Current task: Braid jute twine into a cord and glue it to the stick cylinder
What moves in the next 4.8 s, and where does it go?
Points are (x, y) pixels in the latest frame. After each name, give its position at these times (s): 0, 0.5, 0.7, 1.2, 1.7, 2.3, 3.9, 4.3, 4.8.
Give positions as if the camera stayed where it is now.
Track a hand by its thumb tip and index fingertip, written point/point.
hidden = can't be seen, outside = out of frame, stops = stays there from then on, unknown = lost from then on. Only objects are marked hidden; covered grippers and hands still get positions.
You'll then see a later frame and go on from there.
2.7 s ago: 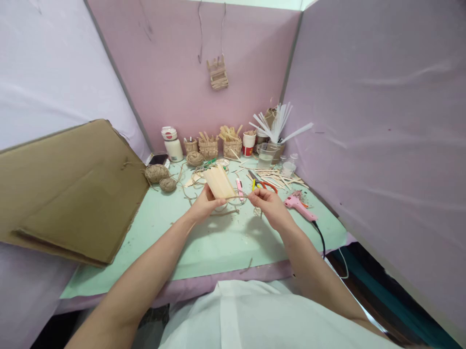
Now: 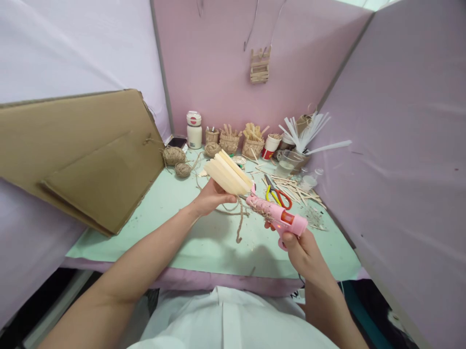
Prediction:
pink hot glue gun: (280, 218) (278, 220) (279, 219) (277, 219) (278, 219) (282, 218) (293, 201) (305, 218) (310, 225)
braided jute cord: (241, 217) (243, 216) (243, 216) (244, 215) (245, 216) (246, 215) (243, 221) (246, 214) (250, 201)
right hand: (284, 230)/(268, 227) (279, 234)/(264, 222) (279, 233)/(265, 223) (277, 232)/(262, 214) (278, 233)/(265, 211) (282, 231)/(273, 229) (292, 211)/(288, 213) (303, 217)/(311, 217) (247, 206)/(247, 200)

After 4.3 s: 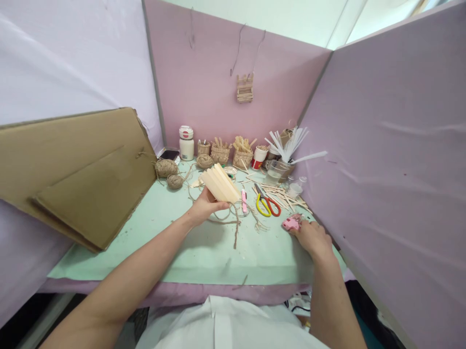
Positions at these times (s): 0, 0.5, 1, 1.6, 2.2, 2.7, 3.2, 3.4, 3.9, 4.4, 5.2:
wooden stick cylinder: (221, 184) (224, 188) (226, 188) (227, 189) (230, 195) stops
braided jute cord: (237, 222) (240, 209) (246, 201) (243, 204) (235, 206) stops
left hand: (229, 205)/(225, 182) (233, 209)/(229, 186) (235, 211)/(230, 186) (235, 213)/(233, 188) (226, 195)/(235, 195) (232, 205)/(235, 197) (233, 206)/(229, 190) (232, 205)/(230, 190) (232, 204)/(235, 194) (220, 187)/(235, 194) (226, 197)/(234, 196)
right hand: (292, 223)/(299, 222) (237, 213)/(238, 208) (251, 198)/(248, 200) (250, 196)/(247, 200) (242, 198)/(243, 201) (242, 199)/(242, 202) (244, 199)/(245, 202) (247, 198)/(246, 202) (246, 199)/(245, 203) stops

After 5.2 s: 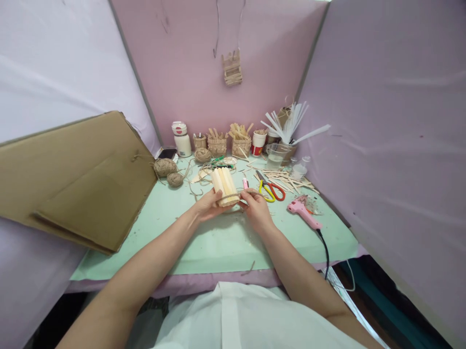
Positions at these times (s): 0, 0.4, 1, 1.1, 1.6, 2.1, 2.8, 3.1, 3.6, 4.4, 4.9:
wooden stick cylinder: (225, 187) (224, 187) (223, 183) (226, 183) (235, 178) (232, 188) (228, 197) (239, 199) (238, 200) (234, 204) (236, 204)
braided jute cord: (233, 195) (232, 195) (230, 185) (232, 186) (242, 186) (243, 188) (230, 181) (236, 186) (234, 188) stops
left hand: (222, 189)/(232, 186) (217, 180)/(231, 182) (210, 176)/(230, 178) (212, 177)/(232, 178) (220, 181)/(235, 179) (234, 203)/(232, 183) (220, 186)/(235, 185) (230, 189)/(232, 184) (229, 189)/(226, 188) (226, 189)/(225, 190) (231, 191)/(226, 189)
right hand: (242, 191)/(243, 194) (243, 190)/(245, 191) (226, 205)/(237, 181) (227, 205)/(239, 181) (235, 196)/(250, 181) (242, 191)/(244, 188) (241, 191)/(235, 187) (239, 193)/(241, 185) (231, 198)/(243, 185) (230, 198)/(238, 190) (233, 196)/(241, 190)

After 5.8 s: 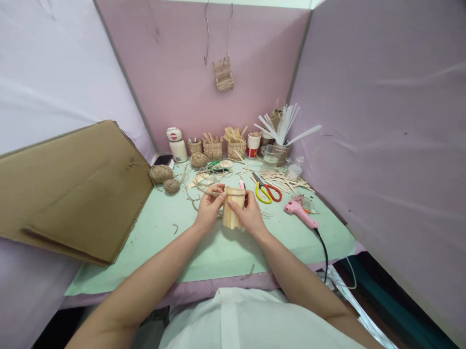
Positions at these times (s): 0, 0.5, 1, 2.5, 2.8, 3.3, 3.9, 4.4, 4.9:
wooden stick cylinder: (234, 207) (233, 208) (231, 209) (230, 215) (226, 211) (230, 211) (225, 201) (219, 195) (220, 196)
pink hot glue gun: (299, 212) (299, 212) (299, 212) (299, 212) (299, 212) (299, 212) (299, 212) (296, 206) (311, 179)
braided jute cord: (231, 195) (230, 194) (230, 193) (232, 199) (231, 196) (224, 202) (245, 191) (238, 183) (238, 179)
left hand: (225, 193)/(222, 194) (224, 191)/(220, 193) (223, 190)/(221, 191) (224, 194)/(238, 195) (225, 193)/(238, 200) (236, 208)/(235, 194) (222, 195)/(232, 194) (217, 190)/(224, 189) (217, 194)/(226, 187)
right hand: (230, 201)/(238, 193) (231, 201)/(238, 193) (232, 200)/(235, 194) (235, 205)/(228, 195) (237, 201)/(233, 188) (237, 202)/(232, 197) (253, 192)/(257, 191) (290, 213)/(301, 207) (306, 187)/(300, 186)

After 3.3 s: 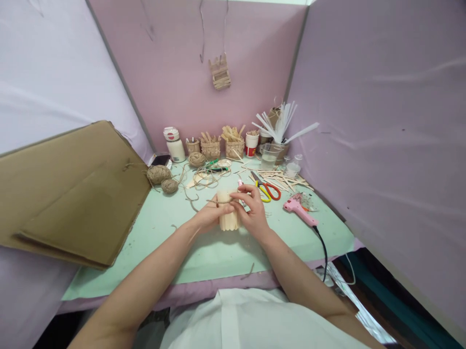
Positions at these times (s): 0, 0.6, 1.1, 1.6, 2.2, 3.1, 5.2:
wooden stick cylinder: (229, 210) (223, 201) (217, 195) (218, 196) (223, 194) (235, 206) (223, 192)
pink hot glue gun: (299, 210) (299, 210) (295, 204) (310, 177) (256, 196) (262, 194) (249, 200)
braided jute cord: (222, 202) (243, 190) (236, 182) (236, 179) (247, 171) hidden (231, 189)
left hand: (234, 208)/(234, 193) (220, 195)/(230, 194) (215, 190)/(222, 188) (215, 194)/(224, 186) (231, 206)/(225, 184) (229, 211)/(240, 194) (216, 188)/(226, 188)
right hand: (235, 201)/(230, 197) (251, 192)/(255, 190) (289, 212)/(299, 205) (304, 185)/(298, 184) (256, 205)/(242, 204) (268, 203)/(250, 195) (254, 204)/(244, 207)

